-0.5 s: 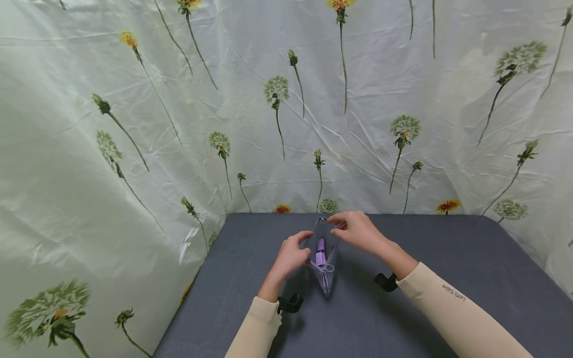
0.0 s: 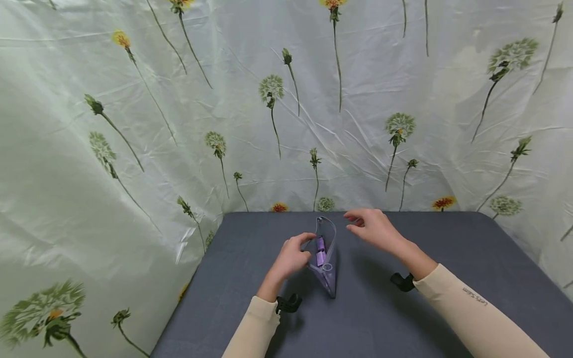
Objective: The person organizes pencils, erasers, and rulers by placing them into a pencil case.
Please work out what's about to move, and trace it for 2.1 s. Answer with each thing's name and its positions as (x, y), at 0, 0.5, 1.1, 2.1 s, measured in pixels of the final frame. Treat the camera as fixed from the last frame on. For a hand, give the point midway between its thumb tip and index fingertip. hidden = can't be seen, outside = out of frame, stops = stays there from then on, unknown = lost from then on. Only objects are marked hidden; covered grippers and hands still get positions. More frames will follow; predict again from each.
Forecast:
purple mesh pencil case: (326, 265) (328, 266) (337, 266) (350, 264)
left hand: (310, 246) (312, 248) (328, 248) (368, 262)
right hand: (343, 223) (364, 232) (379, 247) (388, 258)

